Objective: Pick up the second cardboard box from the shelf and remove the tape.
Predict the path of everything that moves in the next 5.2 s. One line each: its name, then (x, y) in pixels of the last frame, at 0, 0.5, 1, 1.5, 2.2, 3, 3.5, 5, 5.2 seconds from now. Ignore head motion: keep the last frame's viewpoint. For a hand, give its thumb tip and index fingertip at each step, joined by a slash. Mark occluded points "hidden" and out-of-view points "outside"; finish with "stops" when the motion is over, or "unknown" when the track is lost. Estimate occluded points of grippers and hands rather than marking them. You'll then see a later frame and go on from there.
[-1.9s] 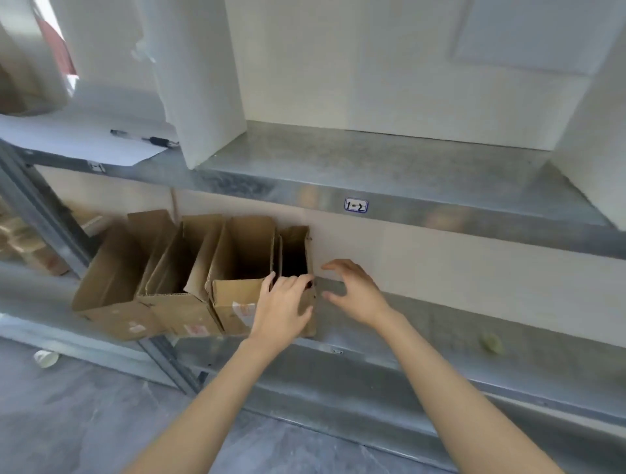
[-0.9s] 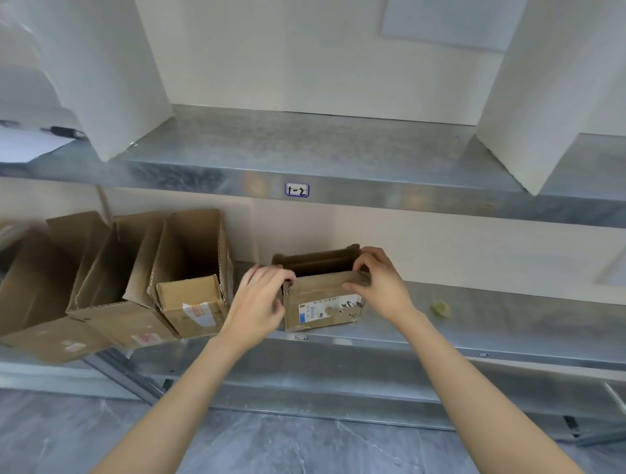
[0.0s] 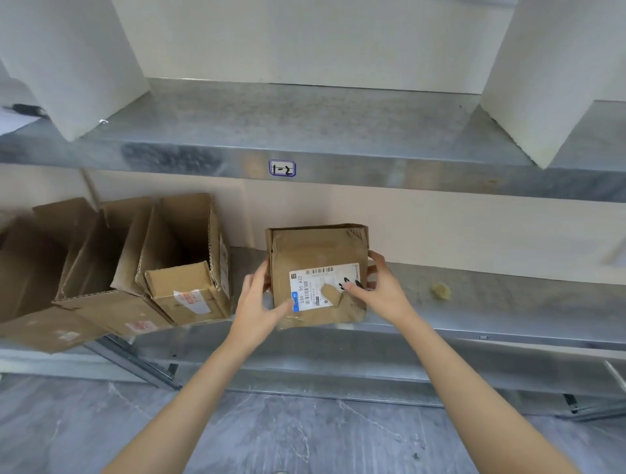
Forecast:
small brown cardboard box: (318, 276) (317, 276) (324, 272) (301, 271) (329, 279) (331, 285) stops
left hand: (295, 301)/(271, 255) (301, 286)/(271, 251) (298, 271)/(281, 244) (276, 263)/(255, 233) (311, 272)/(296, 244) (339, 280)/(320, 260) (342, 286)/(323, 263) stops
right hand: (343, 284)/(362, 252) (360, 256)/(367, 244) (355, 254)/(383, 228) (332, 248)/(339, 227) (349, 262)/(363, 243) (354, 257)/(353, 265) (356, 264)/(361, 262) stops

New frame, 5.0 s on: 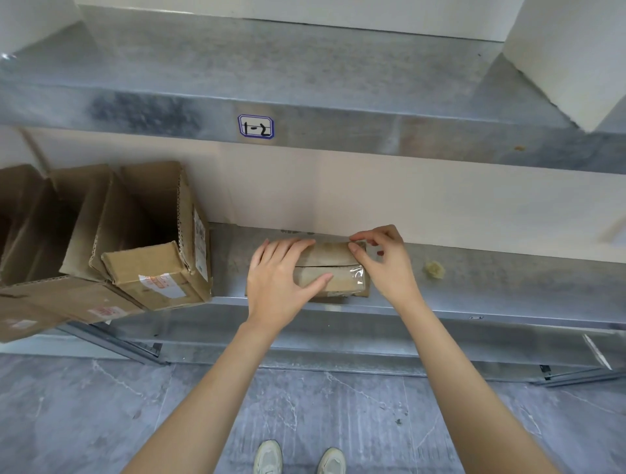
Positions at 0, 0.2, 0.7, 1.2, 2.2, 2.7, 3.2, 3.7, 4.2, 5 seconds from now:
clear packing tape: (358, 275) (358, 275) (358, 275) (358, 275) (358, 275) (358, 275) (358, 275) (358, 275) (358, 267) (360, 261)
left hand: (330, 269)/(310, 245) (331, 268)/(310, 242) (330, 265)/(311, 241) (330, 266)/(311, 241) (328, 261)/(309, 238) (325, 245)/(308, 228) (326, 256)/(307, 236) stops
right hand: (350, 246)/(350, 241) (349, 246)/(353, 240) (348, 243)/(354, 240) (349, 241)/(370, 219) (368, 244)/(377, 220) (404, 264)/(400, 263) (359, 240)/(369, 210) (351, 237)/(351, 240) (355, 236)/(352, 240) (368, 237)/(365, 235)

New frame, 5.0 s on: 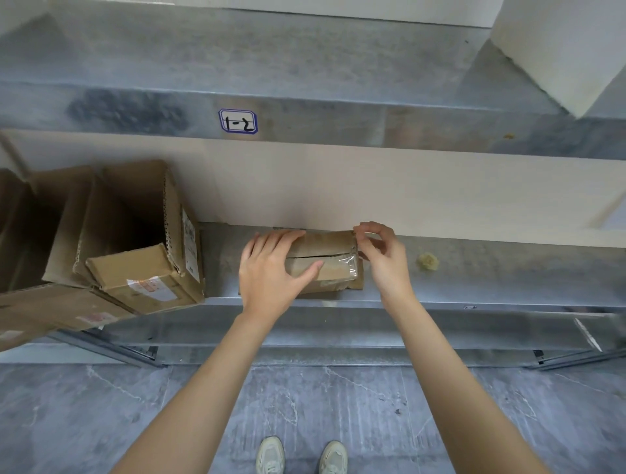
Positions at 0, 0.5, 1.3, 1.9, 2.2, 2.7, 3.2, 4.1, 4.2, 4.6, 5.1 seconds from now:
clear packing tape: (352, 257) (354, 254) (359, 252) (363, 262) (358, 266) (353, 272) (354, 273) (365, 269) (374, 263) (381, 252) (375, 252)
left hand: (321, 256)/(301, 234) (319, 254)/(299, 234) (319, 250)/(300, 230) (316, 247)/(300, 227) (316, 245)/(300, 227) (316, 246)/(300, 227) (316, 246)/(300, 228) (316, 243)/(302, 226) (316, 244)/(302, 226) (317, 245)/(301, 228) (316, 255)/(300, 233)
right hand: (360, 232)/(358, 230) (367, 237)/(371, 232) (373, 246)/(377, 245) (361, 268)/(367, 252) (355, 267)/(356, 263) (351, 278)/(355, 281) (358, 275)/(361, 278) (356, 256)/(375, 260) (366, 258)/(373, 259) (380, 250)/(383, 249) (372, 252)/(387, 236)

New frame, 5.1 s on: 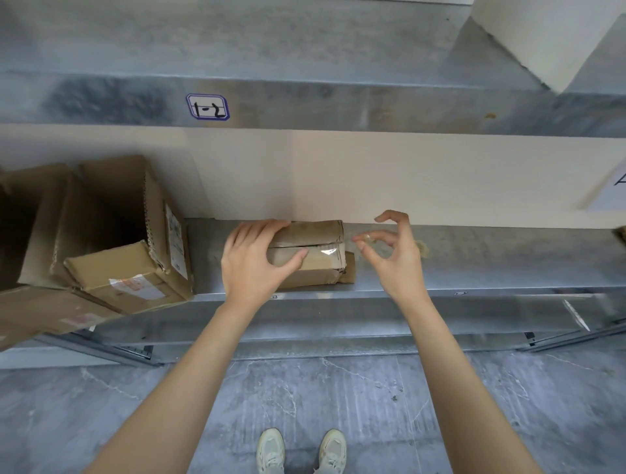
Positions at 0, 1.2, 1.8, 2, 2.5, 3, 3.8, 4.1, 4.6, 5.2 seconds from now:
small brown cardboard box: (304, 255) (282, 262) (282, 268) (284, 270) (284, 269) (280, 266) (281, 262) (282, 260) (282, 255) (281, 253)
clear packing tape: (360, 240) hidden (284, 234) (284, 235) (283, 236) hidden hidden hidden hidden hidden
left hand: (304, 246)/(287, 225) (259, 276)/(238, 245) (256, 238)/(260, 223) (261, 253)/(272, 232) (258, 238)/(261, 227) (221, 231)/(214, 227) (231, 244)/(234, 238) (218, 247)/(222, 245) (214, 246)/(207, 232) (232, 252)/(231, 245)
right hand: (360, 241)/(374, 225) (254, 249)/(267, 231) (255, 256)/(275, 209) (262, 260)/(273, 213) (254, 258)/(271, 219) (254, 252)/(270, 221) (254, 249)/(268, 222) (255, 244)/(269, 220) (257, 238)/(270, 220) (257, 235)/(270, 218)

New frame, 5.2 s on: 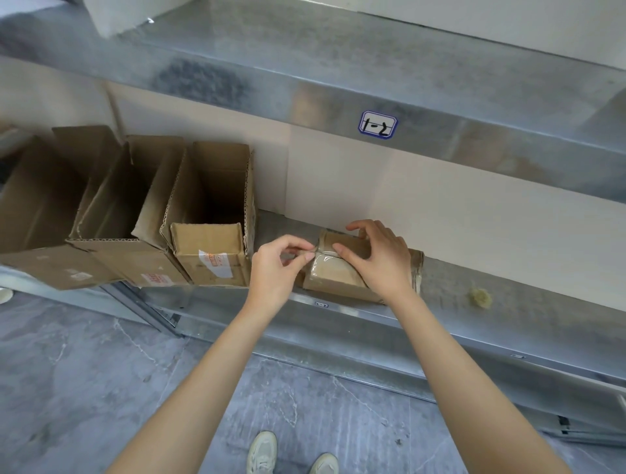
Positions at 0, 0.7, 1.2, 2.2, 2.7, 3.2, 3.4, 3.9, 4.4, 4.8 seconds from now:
small brown cardboard box: (354, 267) (356, 267) (356, 266) (366, 271) (364, 271) (356, 264) stops
clear packing tape: hidden hidden hidden (364, 222) (375, 225) (376, 223) (378, 226) (370, 236) (364, 239) (363, 235)
left hand: (311, 254)/(313, 248) (303, 271)/(305, 252) (306, 269)/(305, 272) (363, 236)/(360, 213) (359, 250)/(364, 219) (321, 253)/(316, 237) (319, 258)/(318, 244) (317, 261)/(313, 251) (303, 260)/(305, 247) (299, 229)/(301, 215)
right hand: (336, 244)/(350, 231) (338, 235)/(349, 225) (338, 234)/(349, 224) (378, 213)/(364, 218) (374, 224)/(370, 214) (379, 223)/(369, 209) (387, 229)/(369, 208) (366, 234)/(357, 224) (355, 236)/(354, 229) (355, 232)/(353, 227)

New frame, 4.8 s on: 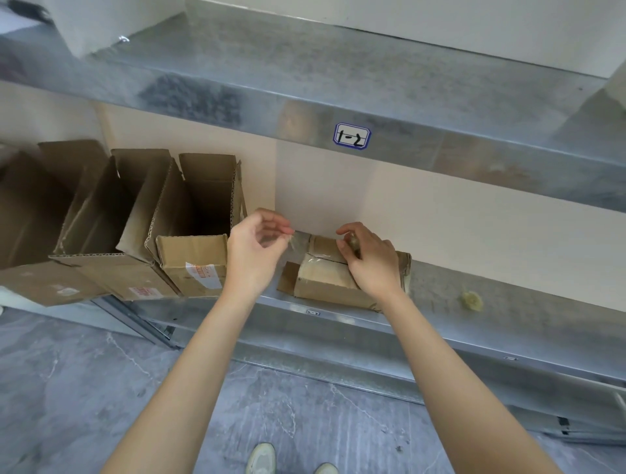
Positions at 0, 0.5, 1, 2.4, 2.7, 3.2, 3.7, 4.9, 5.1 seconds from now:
clear packing tape: (351, 242) (351, 243) (349, 242) (334, 242) (339, 235) (345, 228) (350, 236) (387, 240) (383, 245)
left hand: (285, 238)/(287, 225) (298, 251)/(298, 247) (297, 249)/(303, 249) (309, 238)/(314, 230) (319, 237)/(323, 230) (341, 230)/(334, 215) (348, 258)/(332, 231) (354, 262)/(330, 228) (353, 262)/(330, 228)
right hand: (343, 239)/(341, 234) (340, 238)/(339, 234) (331, 237)/(341, 239) (310, 264)/(332, 240) (355, 222)/(341, 220) (344, 228)/(340, 219) (353, 230)/(339, 228) (370, 248)/(370, 224) (378, 233)/(365, 230)

